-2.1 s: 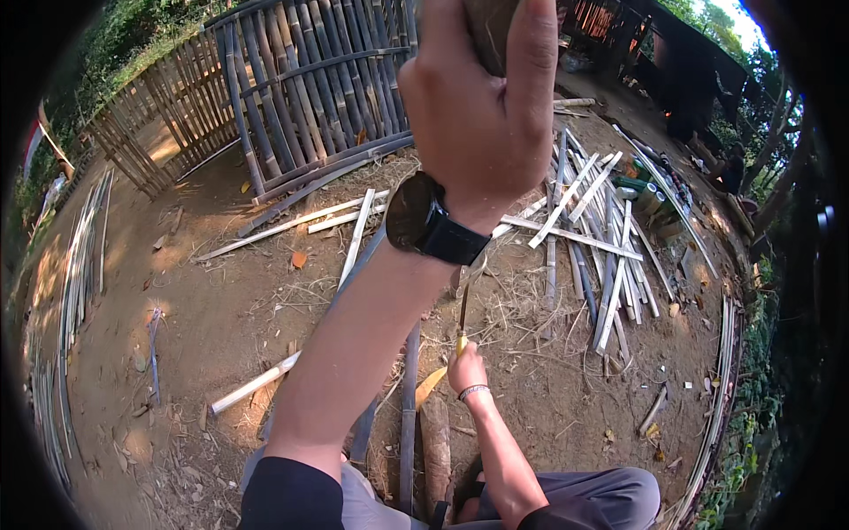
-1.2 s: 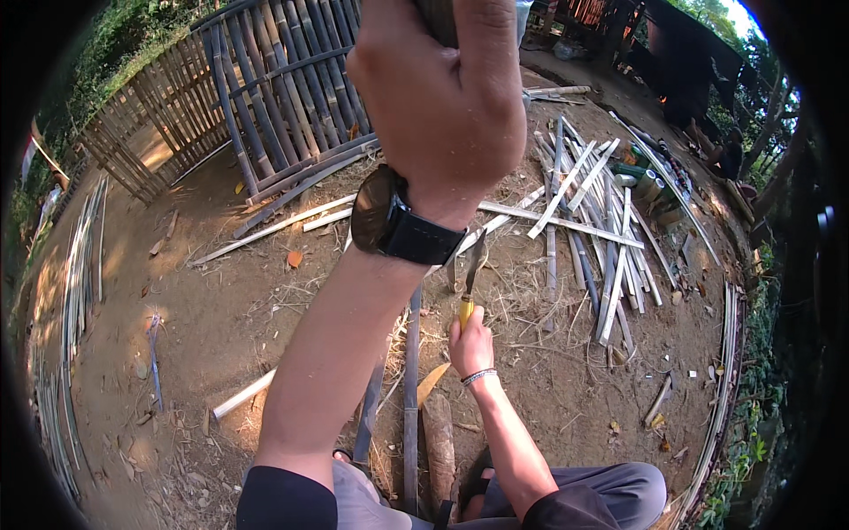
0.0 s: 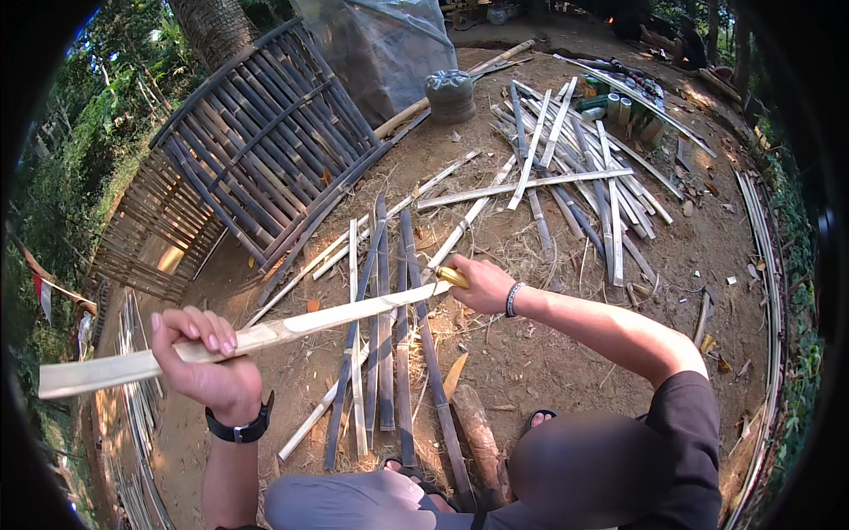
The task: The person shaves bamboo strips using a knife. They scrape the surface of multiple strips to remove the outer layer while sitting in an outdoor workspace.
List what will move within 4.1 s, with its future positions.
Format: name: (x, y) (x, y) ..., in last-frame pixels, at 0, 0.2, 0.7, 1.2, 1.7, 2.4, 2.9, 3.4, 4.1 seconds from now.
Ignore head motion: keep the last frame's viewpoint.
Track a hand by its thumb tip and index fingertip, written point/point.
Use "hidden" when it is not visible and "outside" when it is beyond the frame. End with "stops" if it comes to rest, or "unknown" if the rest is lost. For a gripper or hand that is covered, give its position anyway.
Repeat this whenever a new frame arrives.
yellow-handled knife: (440, 272) (443, 334) (405, 343) (370, 378) (399, 351) (396, 364) (436, 317) (443, 359) (439, 365)
split bamboo strip with pale inner face: (272, 333) (318, 404) (358, 377) (359, 368) (354, 374) (351, 372) (347, 374) (341, 407) (349, 411)
left hand: (154, 317)/(189, 338) (194, 451)/(229, 469) (191, 476)/(227, 491) (178, 463)/(211, 480) (180, 463)/(211, 478) (184, 464)/(216, 482) (181, 463)/(211, 481) (159, 488)/(192, 501) (165, 478)/(193, 489)
right hand: (451, 291)/(457, 278) (466, 349)/(484, 345) (419, 364)/(436, 361) (403, 383)/(419, 374) (420, 363)/(435, 360) (422, 359)/(438, 354) (444, 337)/(459, 336) (464, 374)/(474, 373) (459, 376)/(471, 372)

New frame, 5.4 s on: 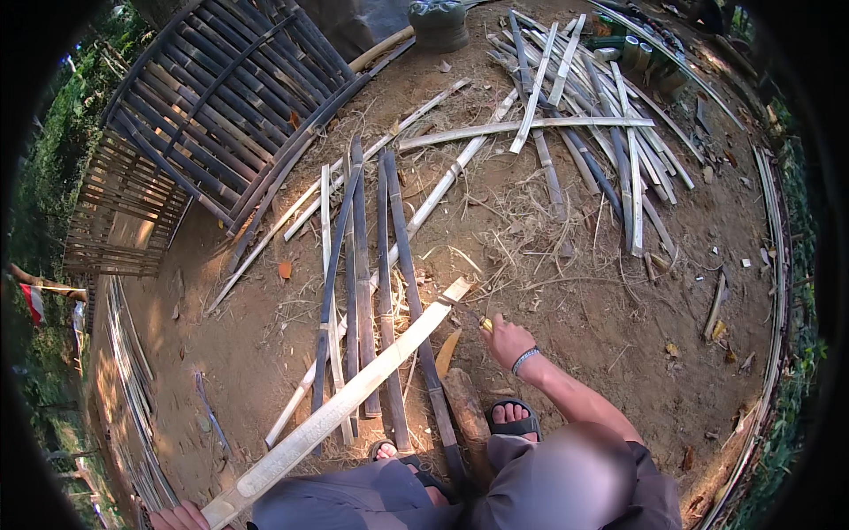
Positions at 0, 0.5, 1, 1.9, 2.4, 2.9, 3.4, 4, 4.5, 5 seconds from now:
yellow-handled knife: (468, 311) (458, 321) (445, 326) (459, 319) (463, 315) (463, 313) (467, 314) (449, 350) (436, 342) (465, 321)
split bamboo strip with pale inner face: (325, 417) (330, 412) (329, 418) (330, 414) (335, 410) (335, 411) (337, 410) (332, 425) (315, 399) (317, 397)
left hand: outside outside outside outside outside outside outside outside (117, 494)/(134, 485) (114, 487)/(136, 486)
right hand: (482, 333)/(497, 330) (477, 339)/(490, 335) (468, 343)/(482, 337) (477, 337)/(490, 330) (478, 340)/(492, 336) (476, 335)/(489, 329) (475, 340)/(485, 332) (467, 368)/(478, 357) (467, 362)/(470, 351) (489, 343)/(491, 336)

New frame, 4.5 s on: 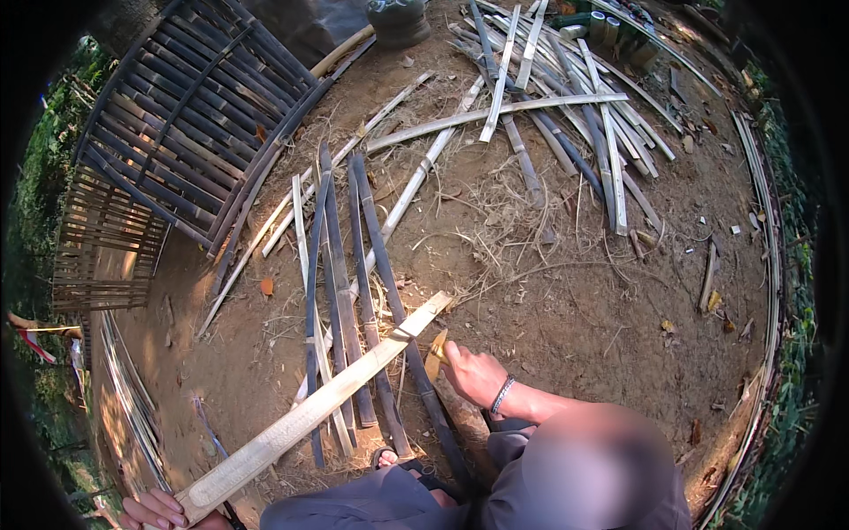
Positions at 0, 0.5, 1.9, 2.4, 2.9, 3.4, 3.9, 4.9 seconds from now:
yellow-handled knife: (424, 344) (452, 319) (443, 323) (449, 319) (460, 309) (433, 335) (434, 337) (418, 357)
left hand: outside/(142, 520) (124, 523)/(143, 521) outside (127, 529)/outside (126, 527)/outside outside outside outside
right hand: (458, 362)/(459, 351) (479, 340)/(481, 332) (470, 341)/(475, 336) (478, 336)/(483, 330) (481, 327)/(487, 322) (458, 353)/(468, 346) (458, 360)/(465, 349) (445, 374)/(452, 361)

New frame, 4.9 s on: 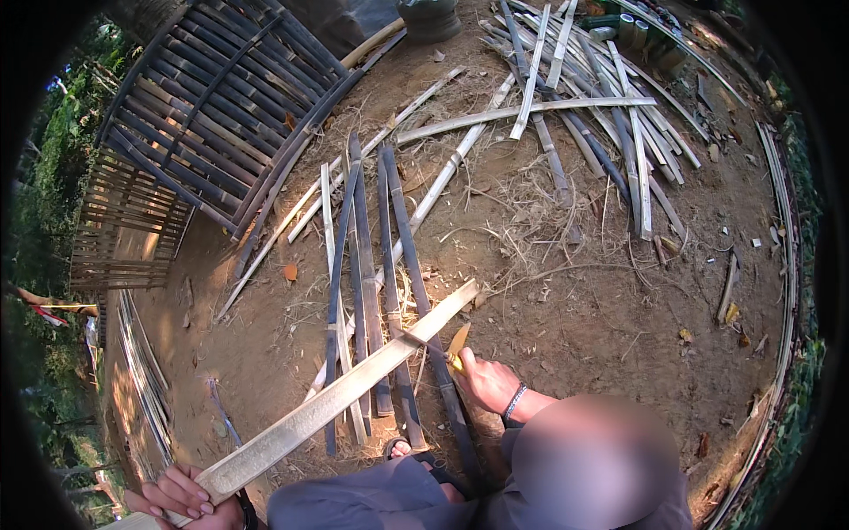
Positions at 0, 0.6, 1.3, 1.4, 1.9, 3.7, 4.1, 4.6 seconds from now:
yellow-handled knife: (439, 351) (484, 301) hidden hidden hidden hidden (61, 102) (85, 107)
split bamboo strip with pale inner face: (318, 409) (224, 442) hidden (39, 297) (79, 229) (35, 382) (47, 324) (55, 311)
left hand: (158, 520)/(166, 515) (124, 493)/(139, 463) unknown
right hand: (465, 370)/(472, 357) (483, 337)/(497, 327) unknown

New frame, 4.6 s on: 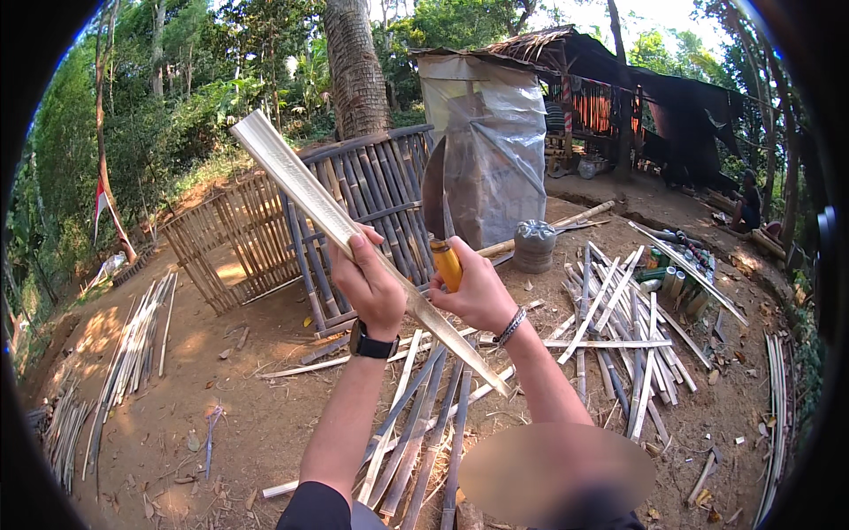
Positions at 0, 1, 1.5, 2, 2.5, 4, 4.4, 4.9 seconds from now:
yellow-handled knife: (436, 228) (483, 280) (439, 462) (462, 444) (438, 453) (418, 456) (418, 449) (446, 433)
split bamboo strip with pale inner face: (405, 291) (372, 388) (378, 462) (380, 456) (384, 444) (381, 451) stops
left hand: (348, 235)/(370, 237) (282, 346)/(291, 359) (234, 476)/(255, 490) (227, 466)/(249, 476) (234, 464)/(249, 447) (226, 471)/(250, 468) (221, 459)/(246, 464) (211, 461)/(234, 465)
right hand: (434, 288)/(448, 259) (499, 310)/(502, 322) (456, 473)/(465, 473) (464, 460)/(474, 464) (448, 462)/(458, 466) (437, 465)/(449, 467) (440, 461)/(453, 462) (453, 454)/(463, 451)

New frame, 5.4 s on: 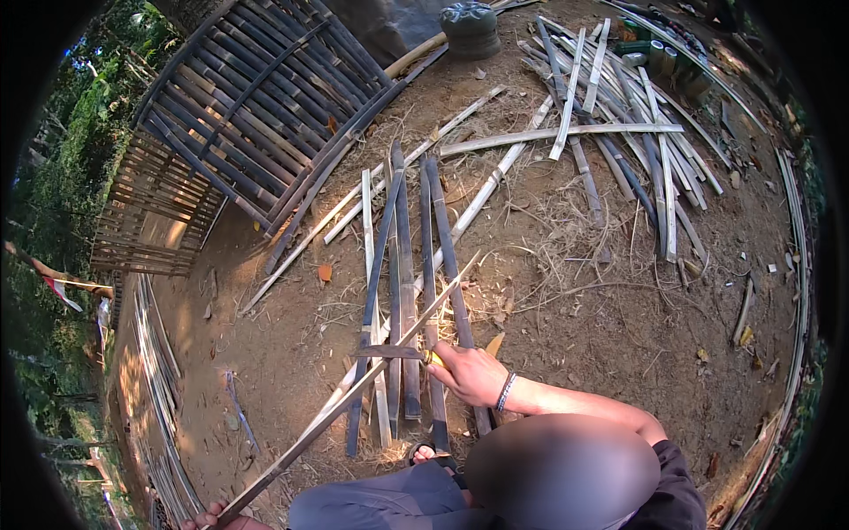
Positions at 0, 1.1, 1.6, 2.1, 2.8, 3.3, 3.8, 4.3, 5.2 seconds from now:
yellow-handled knife: (409, 352) (417, 384) (462, 321) (466, 316) (482, 307) (477, 304) (457, 321) (445, 344) (461, 324)
split bamboo strip with pale inner face: (342, 404) (365, 418) (361, 418) (363, 416) (363, 410) (364, 408) (356, 411) stops
left hand: outside/(184, 516) outside outside outside outside outside (173, 529)/outside (169, 529)/outside (168, 529)/(191, 527)
right hand: (436, 365)/(447, 351) (451, 385)/(469, 374) (473, 350)/(489, 346) (477, 337)/(494, 338) (484, 332)/(500, 330) (487, 321)/(504, 320) (475, 339)/(493, 335) (466, 356)/(483, 348) (478, 339)/(493, 336)

